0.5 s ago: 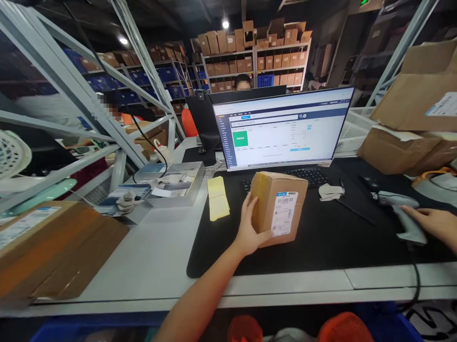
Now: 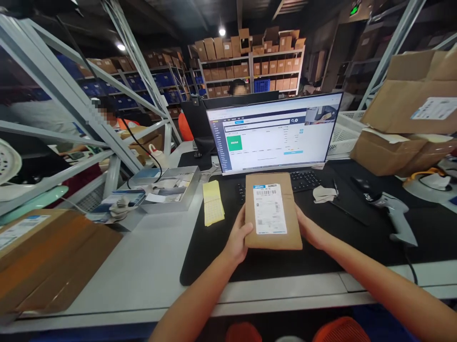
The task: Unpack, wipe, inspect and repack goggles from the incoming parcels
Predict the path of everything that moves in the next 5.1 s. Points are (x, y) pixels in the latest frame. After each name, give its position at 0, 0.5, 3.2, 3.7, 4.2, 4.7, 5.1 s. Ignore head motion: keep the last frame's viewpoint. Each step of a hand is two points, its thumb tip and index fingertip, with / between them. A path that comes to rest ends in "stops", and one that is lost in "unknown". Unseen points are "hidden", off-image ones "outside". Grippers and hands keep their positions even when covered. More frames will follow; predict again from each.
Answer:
small taped cardboard parcel: (271, 211) (272, 214) hidden (138, 86) (139, 90) (238, 188) (263, 220)
right hand: (295, 211)/(283, 198) (297, 220)/(288, 208) (284, 224)/(277, 213) (284, 224)/(277, 214) (284, 225)/(277, 215) (284, 227)/(291, 196) (288, 226)/(291, 201)

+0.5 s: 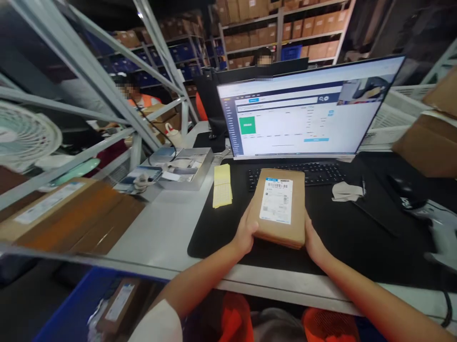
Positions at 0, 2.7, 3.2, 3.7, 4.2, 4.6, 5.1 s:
small taped cardboard parcel: (279, 207) hidden (118, 47) (120, 53) (243, 178) (268, 212) (267, 216)
right hand: (307, 217)/(299, 202) (291, 219)/(286, 206) (291, 219)/(286, 207) (291, 220)/(285, 208) (291, 222)/(304, 191) (295, 223)/(304, 197) (373, 199)/(378, 197)

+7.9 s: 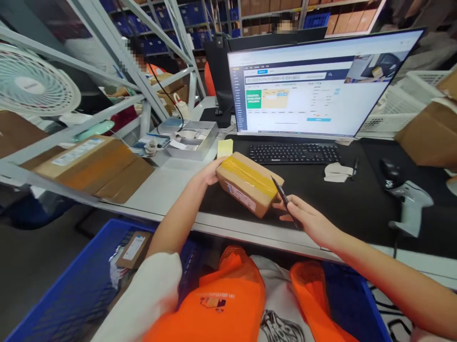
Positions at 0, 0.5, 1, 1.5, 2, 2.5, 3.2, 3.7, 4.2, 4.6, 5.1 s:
small taped cardboard parcel: (249, 183) (251, 179) (252, 178) (252, 181) (273, 176) (272, 173) (267, 170) (269, 173) (270, 174) (273, 173) (274, 180)
black utility knife: (283, 199) (287, 209) (284, 201) (316, 185) (305, 158) (271, 175) (259, 174) (267, 177) (291, 178) hidden hidden
left hand: (228, 157)/(234, 162) (270, 208)/(269, 183) (266, 200)/(270, 181) (249, 192)/(248, 173) (244, 184)/(243, 175) (256, 187)/(264, 182) (256, 187)/(262, 181) (256, 187)/(261, 182) (255, 186)/(260, 181) (256, 190)/(261, 183) (275, 170)/(295, 156)
right hand: (288, 202)/(279, 207) (300, 217)/(295, 214) (295, 206)/(290, 202) (327, 194)/(322, 191) (303, 167)/(293, 169) (284, 182)/(280, 174) (274, 182)/(268, 176) (281, 185)/(276, 180) (305, 191)/(301, 179) (340, 189)/(341, 181) (315, 180)/(318, 173)

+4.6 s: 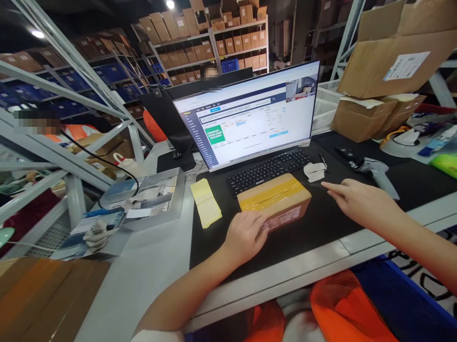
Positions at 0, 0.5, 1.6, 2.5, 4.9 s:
small taped cardboard parcel: (274, 201) (275, 206) (280, 199) (276, 197) (358, 117)
box lid with goggles picture: hidden hidden (276, 202) (276, 202) (275, 213)
left hand: (266, 229)/(268, 218) (272, 196)/(282, 173) (276, 224)/(269, 220) (266, 232)/(231, 193) (243, 210)/(247, 200)
right hand: (338, 189)/(331, 180) (312, 189)/(307, 180) (310, 179)/(299, 188) (312, 219)/(308, 216) (435, 136)/(406, 102)

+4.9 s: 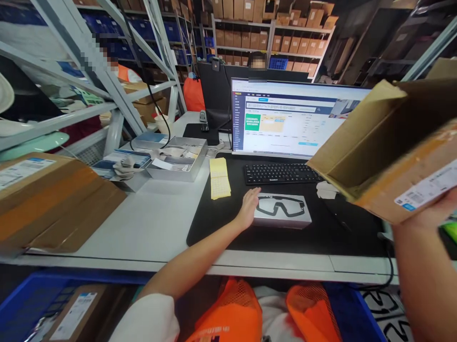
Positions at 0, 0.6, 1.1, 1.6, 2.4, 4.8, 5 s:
small taped cardboard parcel: (396, 152) (312, 197) (148, 203) (175, 192) stops
box lid with goggles picture: (281, 209) (280, 209) (279, 209) (279, 197) (282, 199) (235, 184) (237, 179)
right hand: outside/(449, 153) (312, 198)/(305, 189) (298, 208)/(296, 191) (293, 215)/(303, 183) (311, 201)/(309, 199) unknown

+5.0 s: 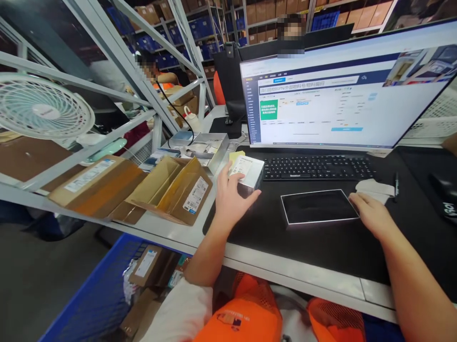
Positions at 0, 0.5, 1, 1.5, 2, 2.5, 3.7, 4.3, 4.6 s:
box lid with goggles picture: (245, 176) (201, 198) stops
white box tray: (318, 207) (321, 210) (333, 213) (327, 214) (329, 226) (329, 226) (329, 226) (323, 216) (318, 211)
black goggles pouch: (318, 205) (318, 205) (333, 203) (306, 182) (348, 197) (369, 189) hidden hidden hidden
white paper slip: hidden hidden hidden hidden hidden hidden (328, 184) (336, 199) (352, 196)
left hand: (254, 189)/(243, 180) (210, 204)/(195, 199) (333, 214)/(320, 203) (302, 176)/(294, 181) (342, 179)/(334, 182) (355, 230)/(340, 159) (304, 196)/(301, 197) (308, 201)/(306, 199) (283, 231)/(280, 228)
right hand: (349, 195)/(347, 203) (340, 201)/(338, 197) (346, 198)/(335, 190) (341, 197)/(331, 191) (364, 219)/(342, 182) (344, 223)/(352, 186) (355, 197)/(367, 182) (349, 204)/(344, 204) (360, 200)/(356, 196)

